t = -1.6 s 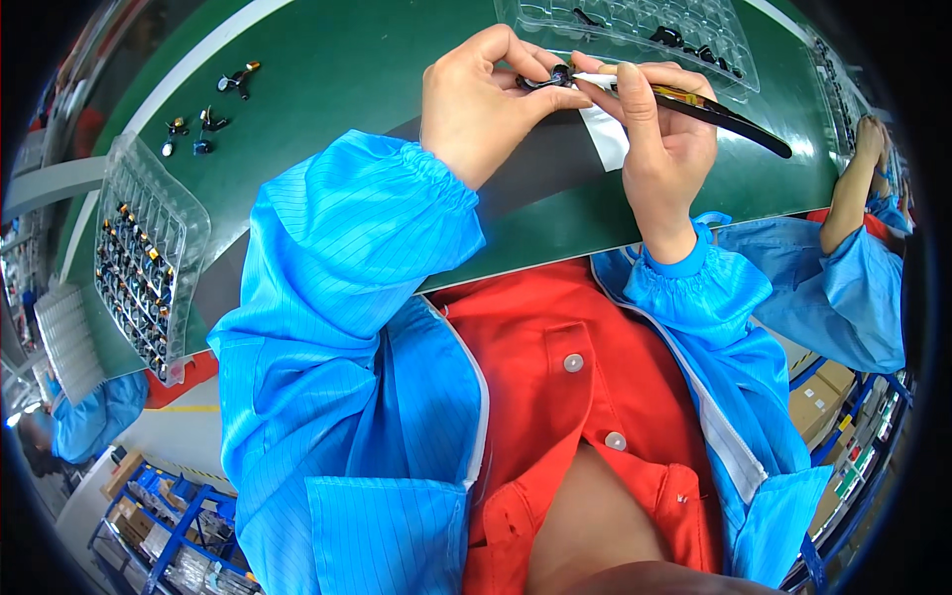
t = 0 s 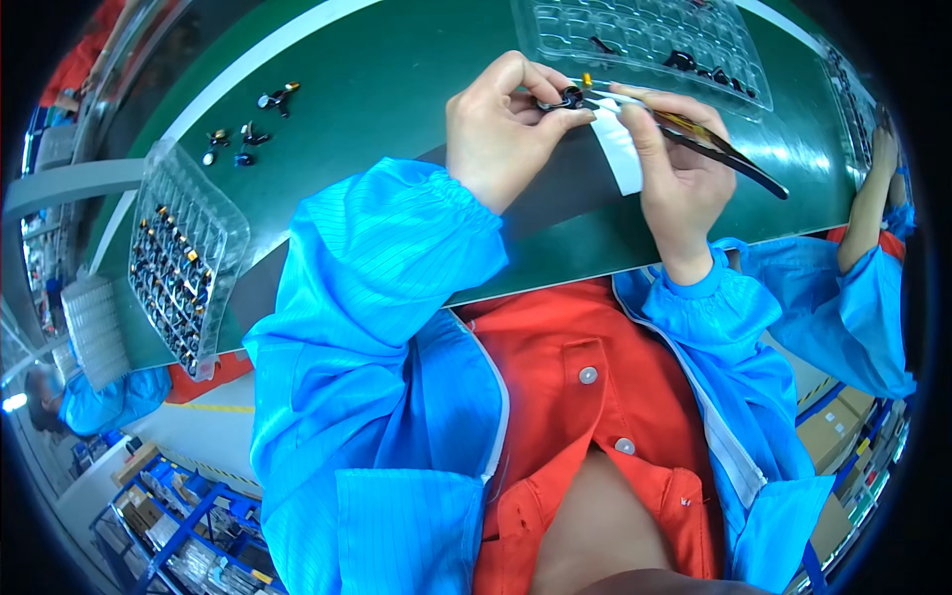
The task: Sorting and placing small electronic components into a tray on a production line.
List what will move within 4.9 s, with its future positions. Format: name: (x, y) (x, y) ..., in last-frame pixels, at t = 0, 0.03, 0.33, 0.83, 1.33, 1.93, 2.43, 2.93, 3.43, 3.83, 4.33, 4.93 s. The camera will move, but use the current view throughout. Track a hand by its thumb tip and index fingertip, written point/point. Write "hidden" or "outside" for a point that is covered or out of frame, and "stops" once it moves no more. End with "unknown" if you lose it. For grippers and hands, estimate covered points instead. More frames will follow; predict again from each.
black tweezers with white tips: (690, 134) (690, 131) (689, 115) (681, 114) (672, 112) (660, 120) (638, 125) (655, 136) (662, 121) (668, 124) (671, 127) (686, 128)
small dark earbud component with gold tab: (570, 97) (567, 95) (476, 55) (145, 204) hidden hidden hidden hidden hidden hidden hidden hidden
small dark earbud component with gold tab: hidden hidden hidden hidden hidden hidden outside hidden (502, 30) (535, 71) (552, 113) (548, 111)
left hand: (581, 111)/(549, 106) (580, 110)/(547, 103) (517, 75)/(495, 47) (145, 215)/(142, 206) (127, 186)/(125, 173) outside outside unknown
right hand: (626, 113)/(640, 94) (631, 111)/(645, 91) (645, 102)/(638, 95) (647, 104)/(640, 94) (627, 102)/(625, 97) (600, 120)/(607, 110) (583, 126)/(589, 115) (603, 136)/(614, 123) (618, 111)/(623, 105) (611, 110)/(619, 104) (614, 110)/(623, 103) (647, 108)/(633, 103)

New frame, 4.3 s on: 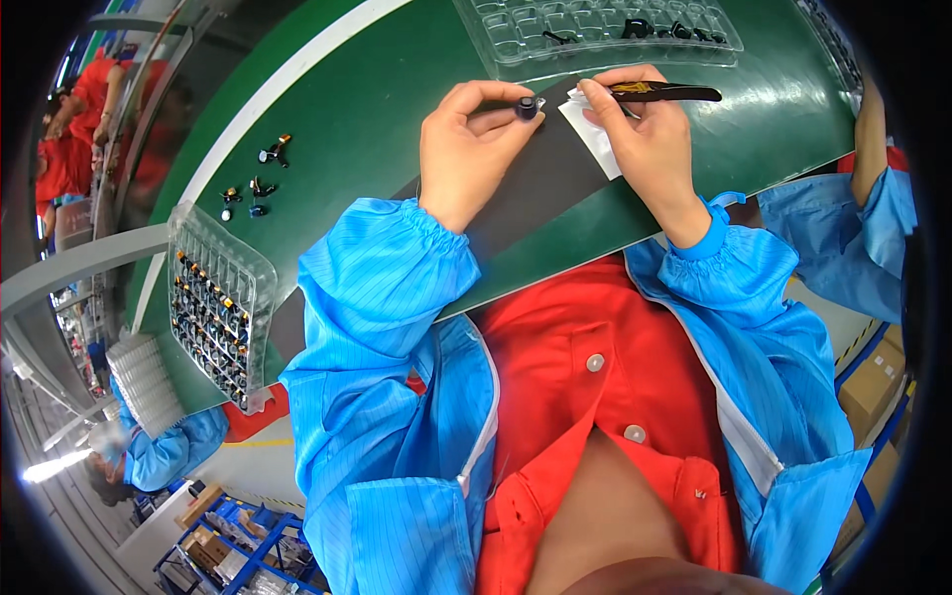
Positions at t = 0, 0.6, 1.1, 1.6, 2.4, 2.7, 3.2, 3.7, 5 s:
black tweezers with white tips: (649, 92) (659, 90) (647, 101) (638, 110) (667, 80) (638, 77) (648, 85) (653, 87) (630, 88)
small dark earbud component with gold tab: (528, 107) (523, 106) (523, 114) (532, 109) (417, 79) (163, 254) (159, 268) hidden hidden
left hand: (536, 122)/(524, 93) (534, 118)/(515, 99) (547, 122)/(521, 115) (546, 123)/(516, 120) (442, 95)/(412, 75) (173, 244)/(166, 247) (161, 271)/(156, 264) (162, 299)/(162, 283) outside
right hand: (587, 90)/(596, 80) (614, 80)/(602, 77) (584, 95)/(585, 79) (564, 109)/(568, 93) (627, 72)/(616, 59) (613, 73)/(601, 68) (618, 82)/(611, 76) (623, 86)/(616, 78) (565, 91)/(573, 84)

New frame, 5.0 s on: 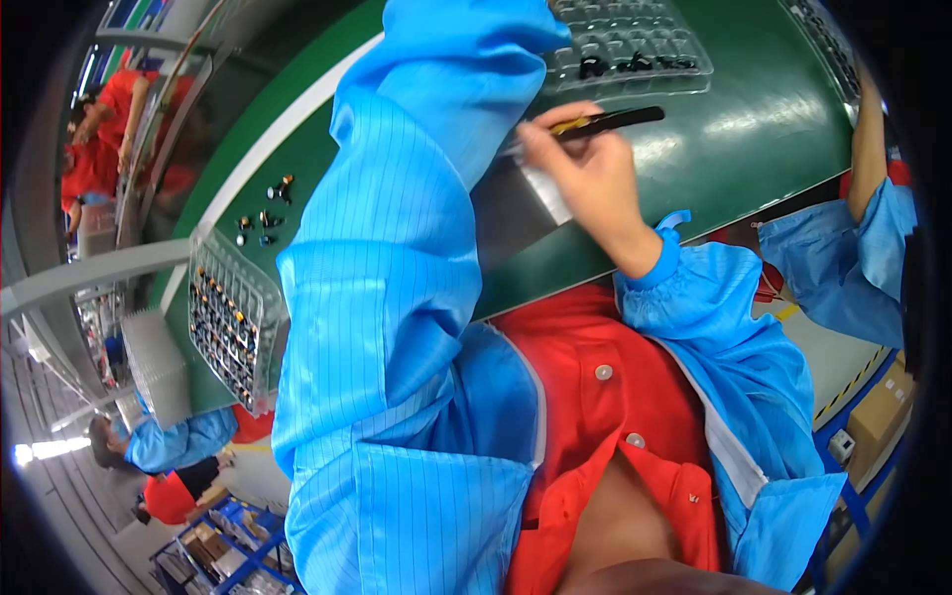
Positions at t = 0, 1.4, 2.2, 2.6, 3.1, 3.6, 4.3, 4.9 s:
black tweezers with white tips: (588, 126) (612, 122) (579, 159) (580, 150) (583, 135) (571, 125) (603, 106) (600, 114)
small dark earbud component with gold tab: hidden (489, 159) (491, 165) (490, 154) (425, 146) (318, 173) (187, 266) (212, 261)
left hand: outside (497, 151)/(491, 140) (513, 172)/(479, 174) (511, 161)/(477, 164) (436, 151)/(422, 125) (320, 189)/(305, 139) (188, 267)/(181, 264) (210, 263)/(204, 257)
right hand: (525, 136)/(536, 127) (572, 111)/(562, 113) (513, 164)/(522, 144) (524, 157)/(524, 136) (526, 147)/(536, 133) (522, 136)/(531, 131) (566, 106)/(569, 103) (565, 113)/(567, 108)

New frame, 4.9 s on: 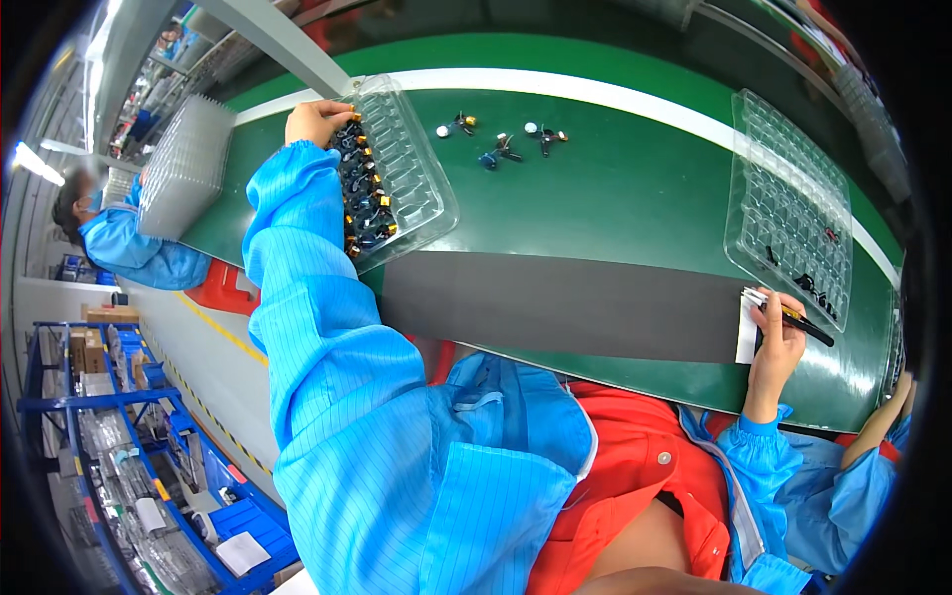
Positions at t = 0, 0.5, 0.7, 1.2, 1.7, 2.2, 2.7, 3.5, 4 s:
black tweezers with white tips: (790, 317) (784, 315) (774, 316) (770, 318) (778, 319) (786, 315) (789, 317) (794, 331) (786, 330)
small dark earbud component with gold tab: (831, 235) (831, 235) (831, 235) (828, 218) (822, 191) (725, 265) (722, 278) stops
left hand: (349, 116)/(346, 106) (575, 14)/(583, 4) (824, 209)/(829, 199) (834, 247)/(827, 222) (832, 209)/(829, 202) (736, 294)/(738, 269) (728, 298)/(724, 276) (740, 297)/(728, 274) (739, 300)/(727, 277)
right hand: (775, 298)/(773, 294) (760, 295)/(761, 290) (748, 300)/(753, 297) (739, 308)/(740, 292) (754, 301)/(760, 297) (761, 291)/(765, 290) (765, 291)/(765, 293) (767, 305)/(774, 296) (755, 300)/(764, 293)

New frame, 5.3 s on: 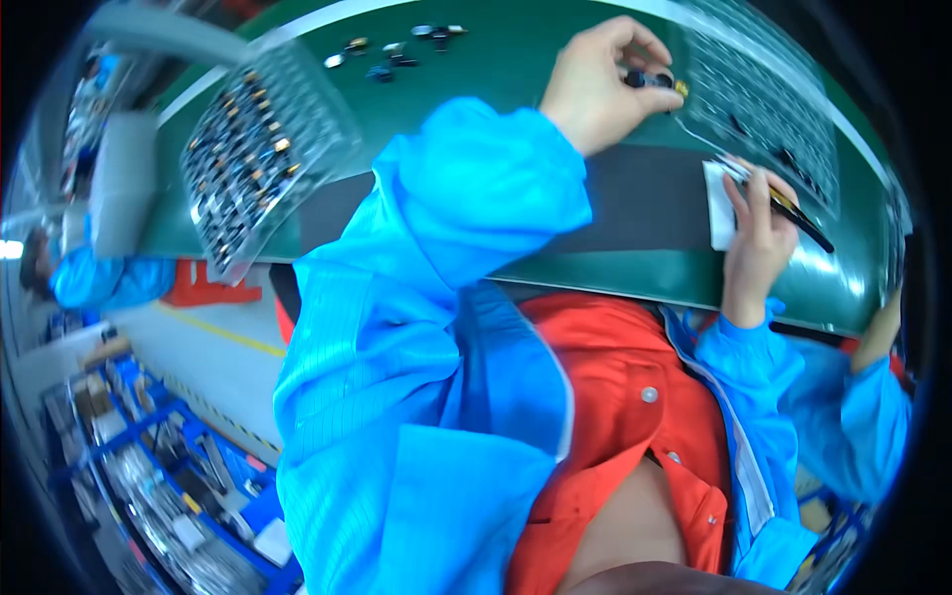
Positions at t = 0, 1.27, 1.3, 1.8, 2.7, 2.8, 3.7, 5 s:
black tweezers with white tips: (781, 204) (742, 189) (744, 195) (711, 218) (728, 212) (728, 210) (689, 206) (669, 215)
left hand: (677, 106)/(661, 68) (224, 56)/(225, 48) (222, 47)/(225, 37) (570, 303)/(612, 255) (617, 282)/(608, 222) unknown
right hand: (760, 176)/(756, 165) (706, 163)/(714, 168) (708, 164)/(718, 169) (710, 211)/(717, 195) (713, 209)/(739, 188) (714, 209)/(737, 188) (709, 217)/(728, 195) (701, 239)/(713, 220)

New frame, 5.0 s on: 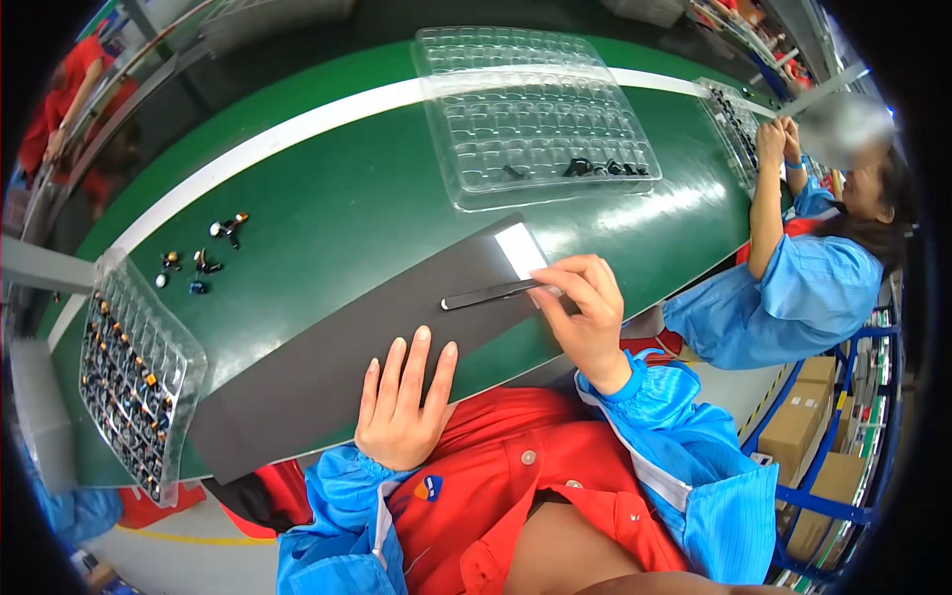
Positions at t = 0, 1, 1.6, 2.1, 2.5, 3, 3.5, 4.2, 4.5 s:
black tweezers with white tips: (498, 292) (504, 259) stops
clear plastic tray with a few black parts: (531, 116) (531, 116) (531, 116) (531, 116) (547, 124) (524, 93) (191, 329) hidden hidden
left hand: (444, 389)/(446, 348) (462, 406)/(445, 355) (458, 225)/(439, 200) (409, 156)/(365, 143) (448, 135)/(420, 147) (433, 113)/(404, 108) (98, 410)/(109, 371) unknown
right hand: (540, 292)/(541, 272) outside (777, 555)/(769, 575) unknown

